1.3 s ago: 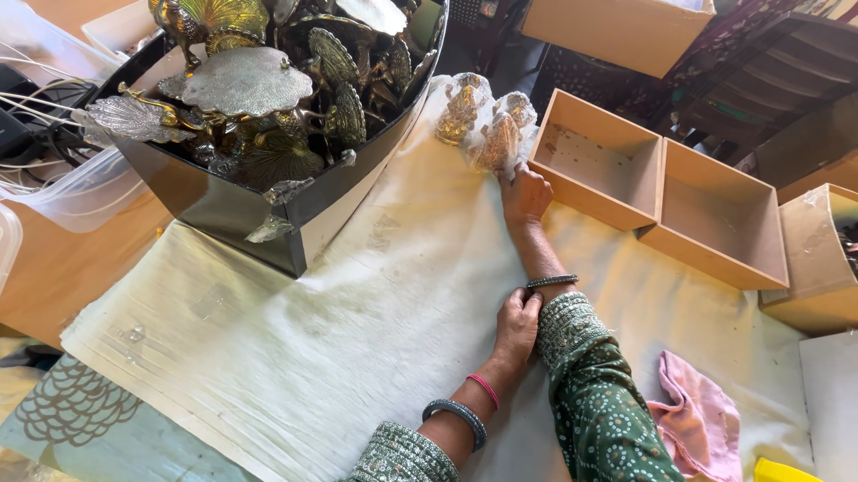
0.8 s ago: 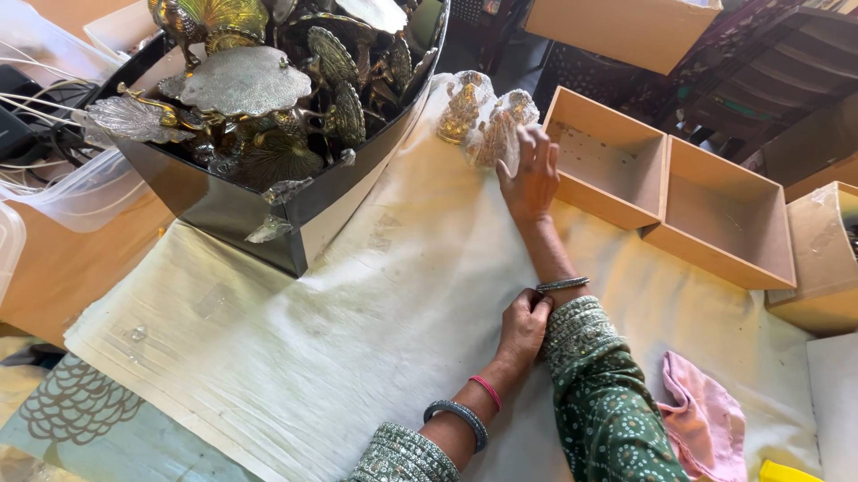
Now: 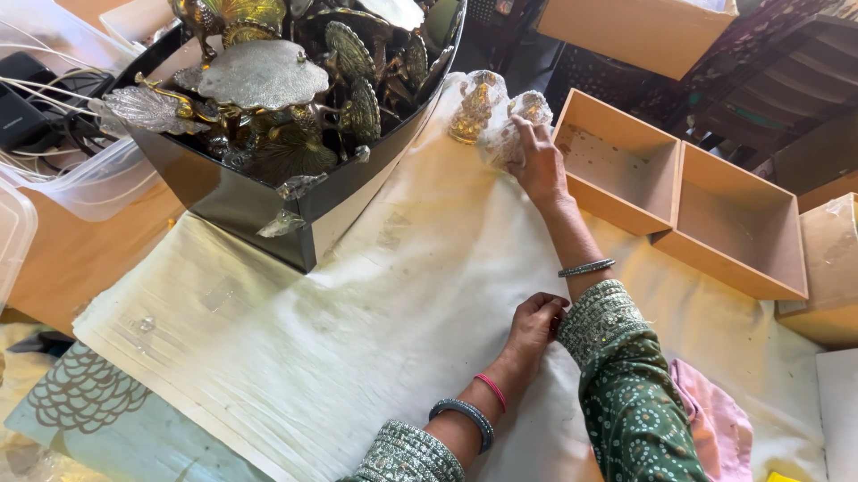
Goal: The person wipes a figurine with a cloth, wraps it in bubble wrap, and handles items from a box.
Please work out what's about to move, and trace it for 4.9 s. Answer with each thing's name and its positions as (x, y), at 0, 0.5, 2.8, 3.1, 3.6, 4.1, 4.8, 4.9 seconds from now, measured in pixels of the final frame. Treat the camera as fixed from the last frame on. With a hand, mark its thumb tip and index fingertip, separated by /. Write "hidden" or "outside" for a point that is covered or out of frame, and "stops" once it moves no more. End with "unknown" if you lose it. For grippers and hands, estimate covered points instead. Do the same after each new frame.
bubble-wrapped golden figurine: (503, 145) (509, 144) (534, 160) stops
pink cloth: (713, 423) (713, 423) (709, 462) (709, 463) (740, 468) outside (727, 481) (725, 477)
left hand: (559, 301)/(567, 305) (555, 300)/(566, 302) outside outside outside (650, 435)/(645, 424) (639, 430)/(641, 428) (638, 431)/(641, 428)
right hand: (504, 169)/(515, 115) (511, 169)/(524, 110) (661, 438)/(668, 410) (657, 441)/(670, 413) outside/(679, 431) outside outside outside

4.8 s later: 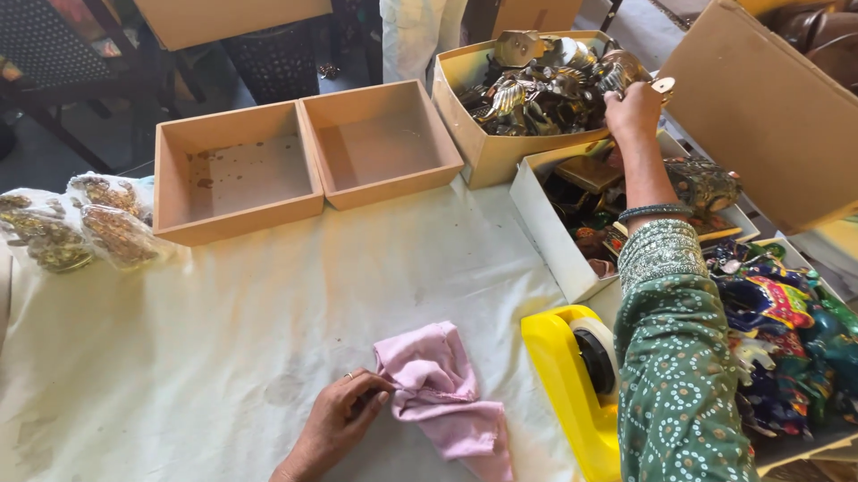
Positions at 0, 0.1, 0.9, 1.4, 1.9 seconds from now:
pink cloth: (442, 395) (440, 394) (439, 394) (438, 388) (433, 380)
shiny metal figurine: (615, 75) (612, 77) (588, 61) hidden hidden
right hand: (606, 91)/(620, 101) (615, 92)/(623, 102) (606, 76)/(600, 71) (511, 58)/(509, 58) (598, 98)/(599, 76)

